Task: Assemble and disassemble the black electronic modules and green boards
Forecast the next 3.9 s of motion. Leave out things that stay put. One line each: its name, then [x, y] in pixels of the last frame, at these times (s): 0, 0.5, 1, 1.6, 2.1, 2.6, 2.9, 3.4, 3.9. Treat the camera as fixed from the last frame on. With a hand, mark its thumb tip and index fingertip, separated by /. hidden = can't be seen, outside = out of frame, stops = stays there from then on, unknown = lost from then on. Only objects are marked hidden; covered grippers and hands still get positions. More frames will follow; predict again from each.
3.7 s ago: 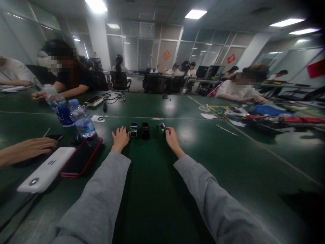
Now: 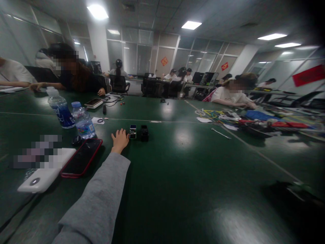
green circuit board module: hidden hidden [229, 174] [142, 154] stops
black module case: [144, 133] [144, 133] [144, 133] [144, 133] [145, 133] [147, 135] [148, 135] [153, 135] [151, 134]

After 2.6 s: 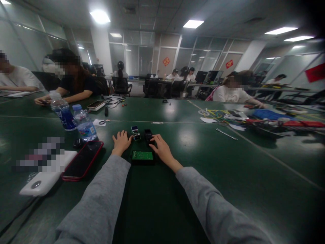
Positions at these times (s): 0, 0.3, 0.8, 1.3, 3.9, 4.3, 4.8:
green circuit board module: [136, 133] [136, 132] [136, 133] [136, 133] [136, 133] [139, 132] [145, 134]
left hand: [132, 136]/[127, 132] [132, 136]/[129, 132] [133, 136]/[131, 133] [133, 136]/[131, 133] [128, 136]/[130, 133] [130, 138]/[136, 135] [131, 137]/[136, 135]
right hand: [151, 144]/[151, 141] [152, 144]/[151, 141] [153, 143]/[157, 140] [159, 137]/[161, 139] [212, 157]/[214, 143] [146, 142]/[143, 133] [150, 139]/[151, 133]

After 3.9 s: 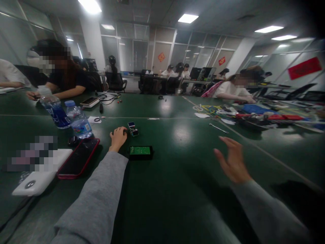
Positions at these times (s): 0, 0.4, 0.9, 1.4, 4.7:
green circuit board module: [133, 129] [135, 129] [142, 130] [143, 131] [242, 171]
right hand: [206, 150]/[207, 136] [143, 138]/[140, 128] [147, 134]/[147, 129] [146, 135]/[147, 129] [236, 176]/[234, 162]

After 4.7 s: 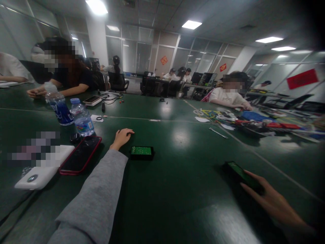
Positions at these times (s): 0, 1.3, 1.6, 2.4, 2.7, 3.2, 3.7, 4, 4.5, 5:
green circuit board module: [142, 152] [142, 152] [148, 154] [159, 133] [158, 133] [153, 133] [150, 133] stops
green circuit board module: [241, 176] [144, 134] stops
left hand: [130, 134]/[134, 133] [144, 133]/[137, 124] [144, 134]/[139, 126] [141, 132]/[140, 127] [141, 132]/[139, 127] [141, 132]/[139, 127] [140, 130]/[139, 126] [140, 130]/[139, 126] [140, 130]/[139, 126] [136, 129]/[138, 126]
right hand: [235, 180]/[234, 166] [145, 159]/[145, 145] [154, 161]/[152, 147] [158, 137]/[163, 130] [158, 138]/[162, 131] [152, 140]/[156, 130] [151, 142]/[152, 132] [150, 142]/[151, 132] [150, 142]/[151, 132] [150, 139]/[151, 135]

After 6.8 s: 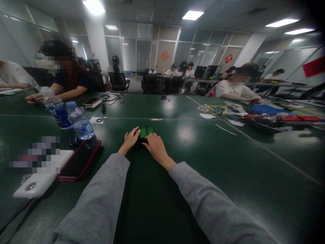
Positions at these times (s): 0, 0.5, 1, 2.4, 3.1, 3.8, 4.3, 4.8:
green circuit board module: [151, 131] [150, 130] [150, 132] [150, 132] [149, 132] [150, 133] [151, 132] [162, 131]
left hand: [139, 130]/[139, 127] [142, 132]/[139, 127] [147, 141]/[140, 126] unknown
right hand: [144, 143]/[145, 140] [146, 139]/[147, 136] [154, 135]/[153, 130] [154, 135]/[154, 130] [146, 140]/[151, 130] [146, 141]/[153, 129] [150, 141]/[151, 130] [161, 139]/[164, 128]

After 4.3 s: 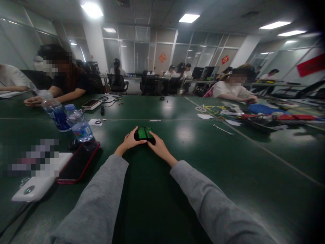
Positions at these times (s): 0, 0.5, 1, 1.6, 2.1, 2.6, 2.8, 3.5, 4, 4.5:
green circuit board module: [149, 134] [160, 132] [157, 132] [157, 131] [157, 132] [157, 132] [156, 132] [155, 132] [153, 133] [153, 131]
green circuit board module: [141, 134] [140, 134] [138, 133] [135, 131] [135, 132] [135, 134] [137, 133] [134, 130] [141, 131] [141, 131]
left hand: [146, 141]/[138, 126] [145, 142]/[134, 125] [144, 140]/[133, 124] [141, 138]/[132, 124] [141, 137]/[131, 124] [142, 139]/[138, 126] [142, 141]/[140, 128] [138, 136]/[129, 123] [143, 139]/[145, 129] [143, 139]/[141, 128]
right hand: [149, 142]/[150, 131] [160, 140]/[163, 129] [156, 140]/[157, 131] [158, 138]/[158, 131] [159, 139]/[158, 132] [159, 139]/[158, 132] [159, 139]/[157, 132] [159, 140]/[160, 129] [153, 141]/[153, 130] [152, 140]/[152, 130]

